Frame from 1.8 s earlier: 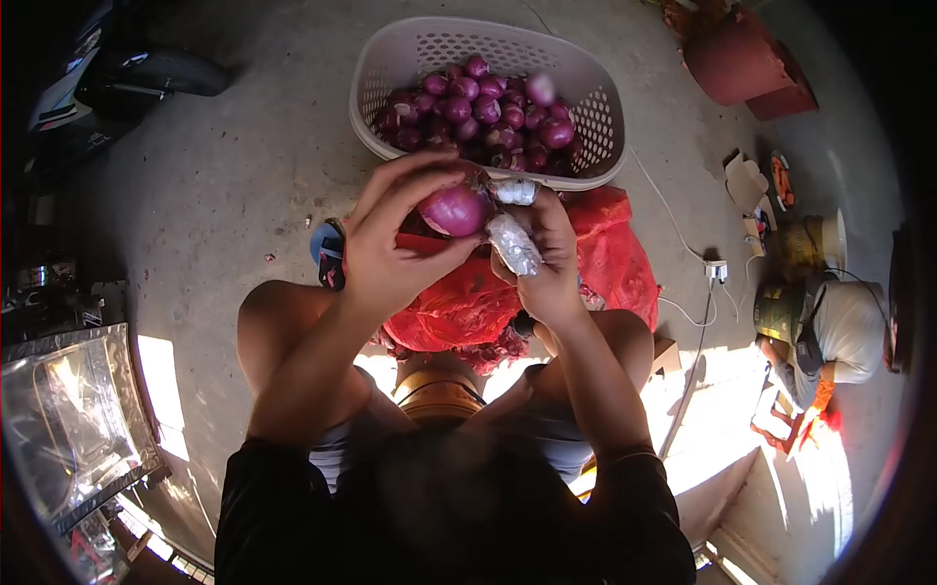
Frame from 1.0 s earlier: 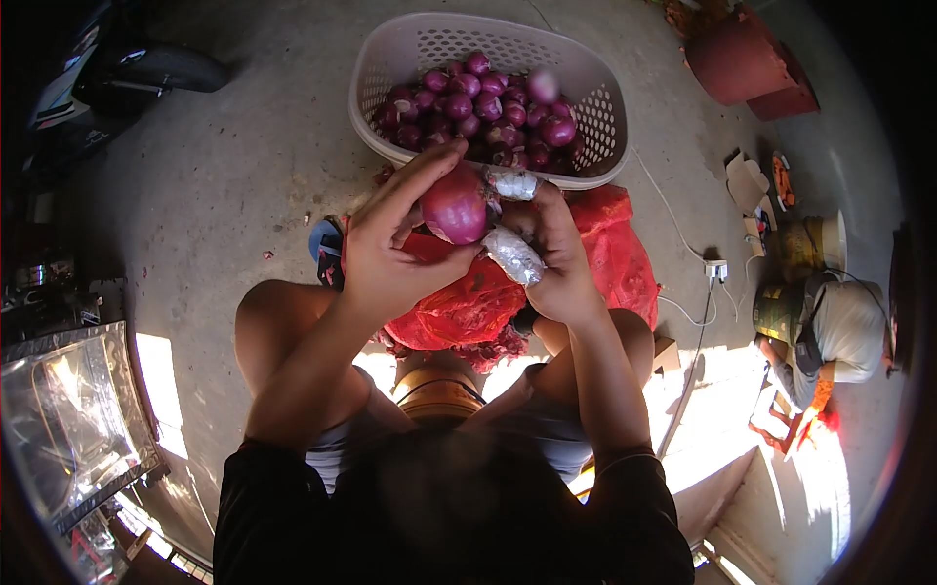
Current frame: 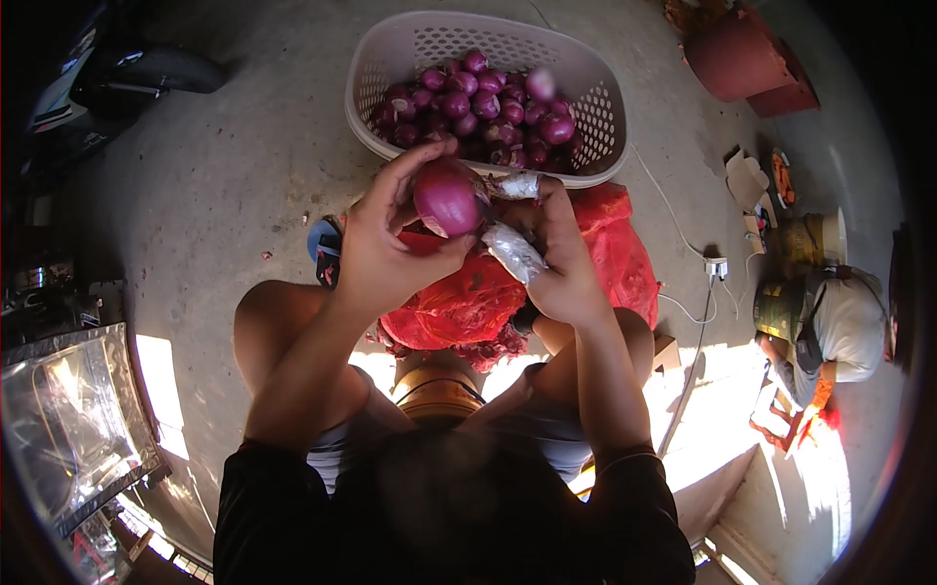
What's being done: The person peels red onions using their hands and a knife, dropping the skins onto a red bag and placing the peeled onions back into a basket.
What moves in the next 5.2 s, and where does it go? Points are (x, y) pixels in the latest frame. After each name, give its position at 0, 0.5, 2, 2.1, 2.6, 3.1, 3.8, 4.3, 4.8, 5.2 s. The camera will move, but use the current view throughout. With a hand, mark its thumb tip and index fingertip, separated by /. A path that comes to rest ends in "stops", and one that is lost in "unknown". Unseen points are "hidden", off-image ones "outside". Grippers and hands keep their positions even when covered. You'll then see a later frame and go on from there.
large red onion: (449, 197) (460, 199) (450, 219) (450, 218) (458, 215) (460, 216) (459, 218) (457, 216) (454, 213) (452, 207)
small dark-handled knife: (499, 208) (505, 201) (491, 229) (491, 229) (500, 225) (504, 225) (499, 231) (502, 225) (501, 215) (502, 215)
left hand: (463, 238)/(443, 144) (479, 242)/(457, 171) (471, 270)/(440, 178) (470, 267)/(440, 178) (473, 265)/(445, 171) (477, 264)/(442, 181) (474, 271)/(436, 218) (458, 249)/(438, 174) (448, 234)/(436, 162) (453, 240)/(441, 162)
right hand: (493, 236)/(507, 186) (519, 217)/(511, 186) (480, 258)/(494, 219) (476, 255)/(495, 219) (484, 254)/(510, 198) (489, 262)/(509, 201) (489, 255)/(499, 222) (493, 247)/(498, 212) (488, 250)/(502, 188) (492, 260)/(506, 194)

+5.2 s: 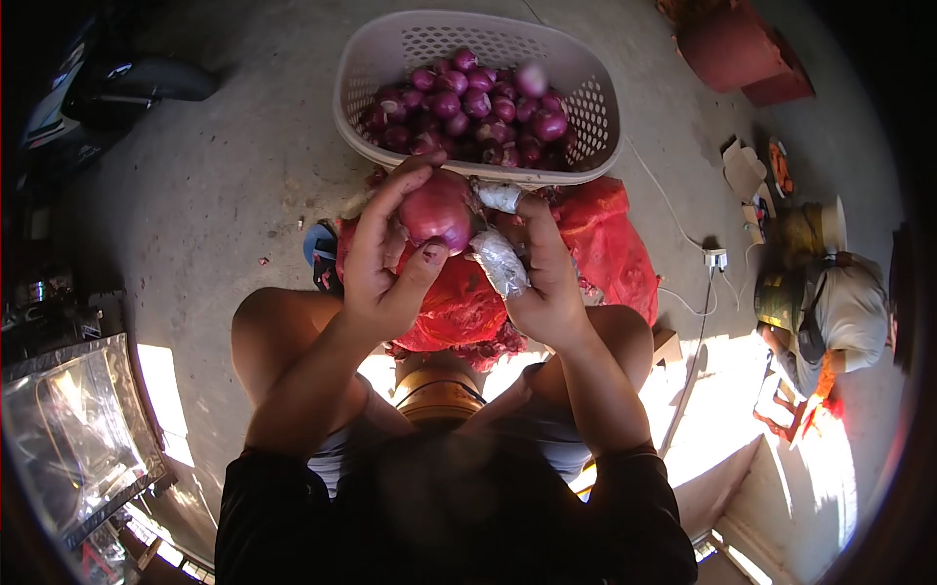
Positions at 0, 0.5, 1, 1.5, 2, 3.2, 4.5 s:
large red onion: (436, 214) (438, 217) (437, 226) (429, 242) (417, 240) (422, 199) (421, 201)
small dark-handled knife: (490, 218) (488, 222) (487, 236) (481, 247) (497, 234) (474, 232) (482, 219)
left hand: (439, 247)/(424, 168) (403, 197)/(430, 170) (391, 190)/(439, 174) (384, 192)/(445, 189) (379, 182)/(449, 202) (414, 209)/(404, 154) (418, 225)/(390, 161)
right hand: (482, 264)/(494, 196) (483, 267)/(487, 202) (482, 273)/(489, 200) (479, 281)/(473, 226) (496, 267)/(490, 221) (466, 257)/(472, 212) (474, 248)/(490, 202)

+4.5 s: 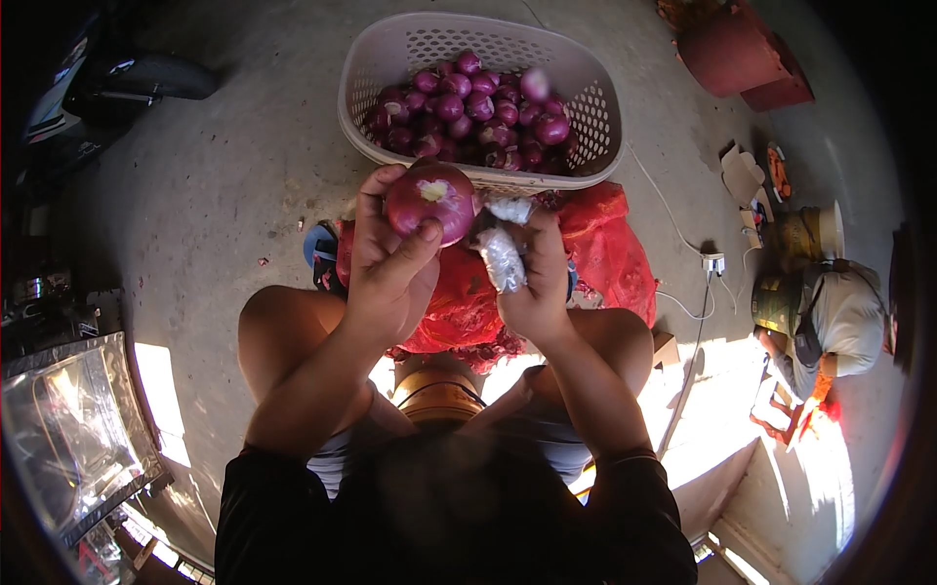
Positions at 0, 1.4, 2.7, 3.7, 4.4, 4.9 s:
large red onion: (432, 203) (453, 209) (447, 213) (454, 220) stops
small dark-handled knife: (490, 222) (507, 212) (530, 204) (502, 223) (501, 231) (528, 208)
left hand: (430, 227)/(401, 163) (460, 247)/(421, 175) (462, 258)/(431, 163) (473, 262)/(441, 184) (473, 266)/(436, 178) (443, 259)/(425, 167)
right hand: (482, 251)/(498, 206) (501, 240)/(517, 196) (519, 233)/(532, 186) (497, 252)/(505, 204) (490, 263)/(506, 206) (523, 235)/(533, 194)

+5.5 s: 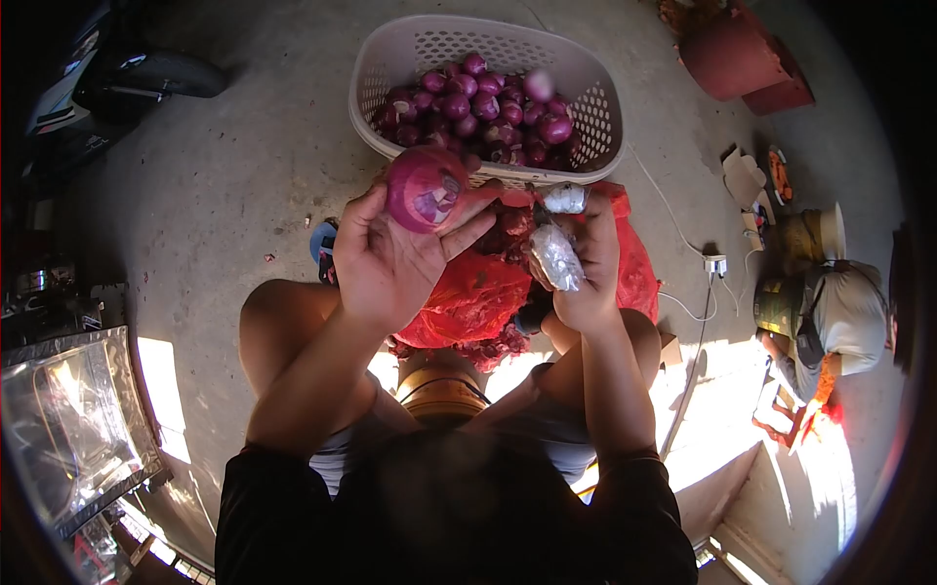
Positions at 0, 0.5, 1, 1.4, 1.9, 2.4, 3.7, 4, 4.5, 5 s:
large red onion: (426, 189) (420, 181) (443, 183) (456, 212) (461, 217) (458, 218) (455, 226) (458, 229) (460, 225) (466, 225)
small dark-handled knife: (543, 216) (487, 328) (509, 303) (517, 250) (516, 244) (515, 239) (514, 241) (515, 242) (517, 236) (552, 211)
left hand: (374, 184)/(445, 151) (368, 173)/(437, 146) (455, 211)/(418, 140) (471, 255)/(465, 163) (468, 256)/(470, 170) (469, 261)/(465, 166) (455, 259)/(473, 191) (458, 259)/(470, 201) (461, 258)/(465, 194) (461, 267)/(456, 210)
right hand: (532, 246)/(548, 201) (482, 360)/(457, 309) (504, 324)/(502, 254) (512, 284)/(528, 217) (514, 277)/(527, 215) (498, 271)/(516, 214) (497, 274)/(520, 219) (506, 277)/(522, 219) (504, 274)/(517, 218) (529, 244)/(552, 187)

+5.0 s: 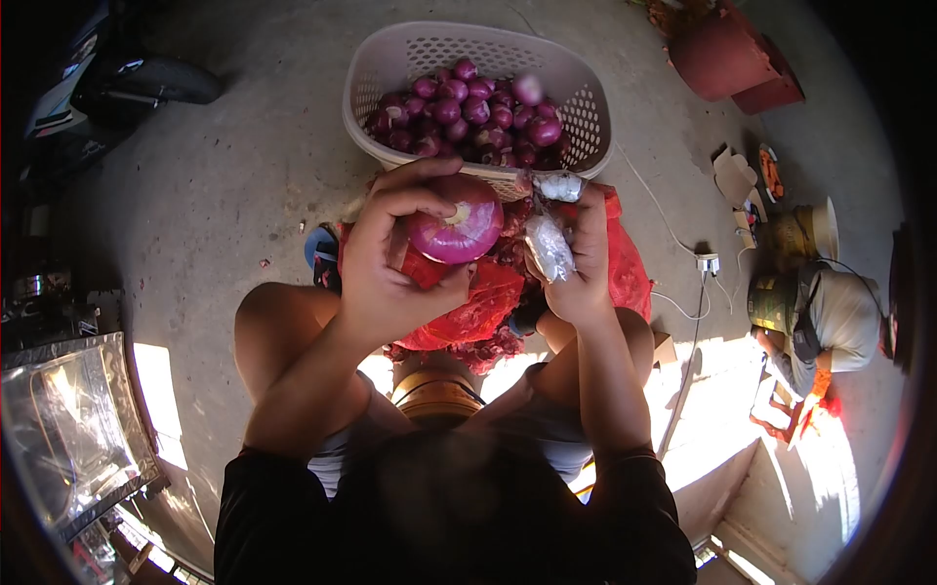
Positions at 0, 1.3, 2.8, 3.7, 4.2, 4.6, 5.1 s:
large red onion: (455, 219) (450, 208) (455, 213) (456, 215) (447, 214) (443, 205) (403, 188)
small dark-handled knife: (539, 206) (506, 231) (531, 203) (531, 201) (498, 223) (525, 197) (532, 204)
left hand: (452, 261)/(446, 204) (460, 258)/(423, 199) (464, 261)/(423, 209) (457, 250)/(429, 178) (426, 234)/(431, 167) (418, 202)/(430, 157) (348, 187)/(392, 147)
right hand: (517, 239)/(539, 184) (488, 266)/(520, 203) (514, 234)/(528, 187) (521, 237)/(533, 187) (491, 248)/(505, 190) (515, 229)/(529, 179) (515, 227)/(531, 177)

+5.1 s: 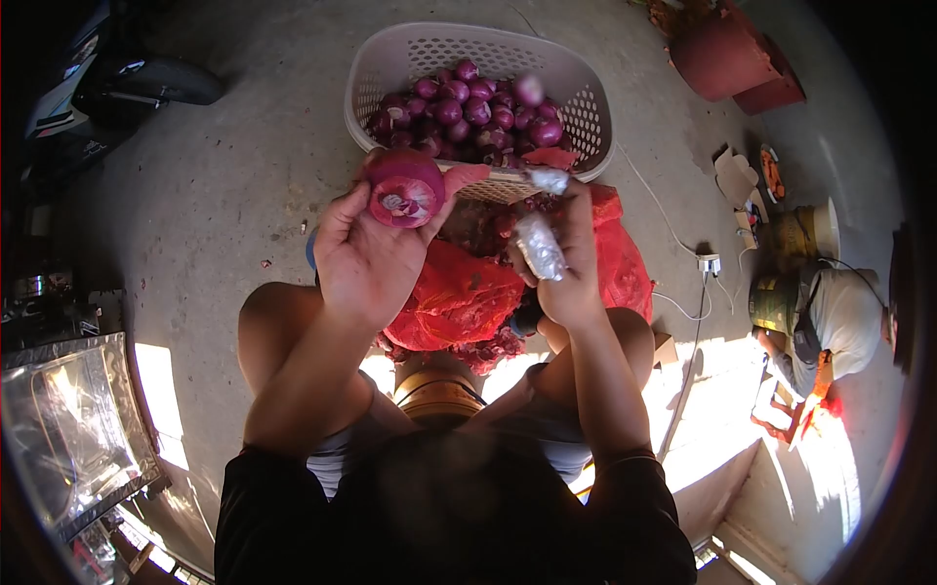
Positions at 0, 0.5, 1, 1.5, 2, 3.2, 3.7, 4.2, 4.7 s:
large red onion: (404, 189) (432, 205) (440, 206) (452, 225) (451, 225) (451, 225) (451, 227) (455, 226) (465, 217)
small dark-handled knife: (533, 205) (513, 203) (496, 229) (499, 241) (493, 240) (494, 237) (515, 204) (502, 222) (532, 191)
left hand: (349, 188)/(393, 148) (415, 209)/(435, 164) (417, 191)/(449, 173) (409, 193)/(470, 191) (401, 188)/(477, 195) (410, 189)/(472, 194) (411, 190)/(460, 189) (458, 227)/(460, 182) (476, 252)/(460, 164)
right hand: (516, 228)/(532, 178) (509, 229)/(518, 193) (486, 265)/(509, 207) (482, 278)/(497, 218) (478, 276)/(491, 225) (478, 268)/(488, 218) (506, 236)/(519, 190) (496, 252)/(505, 203) (530, 214)/(537, 176)

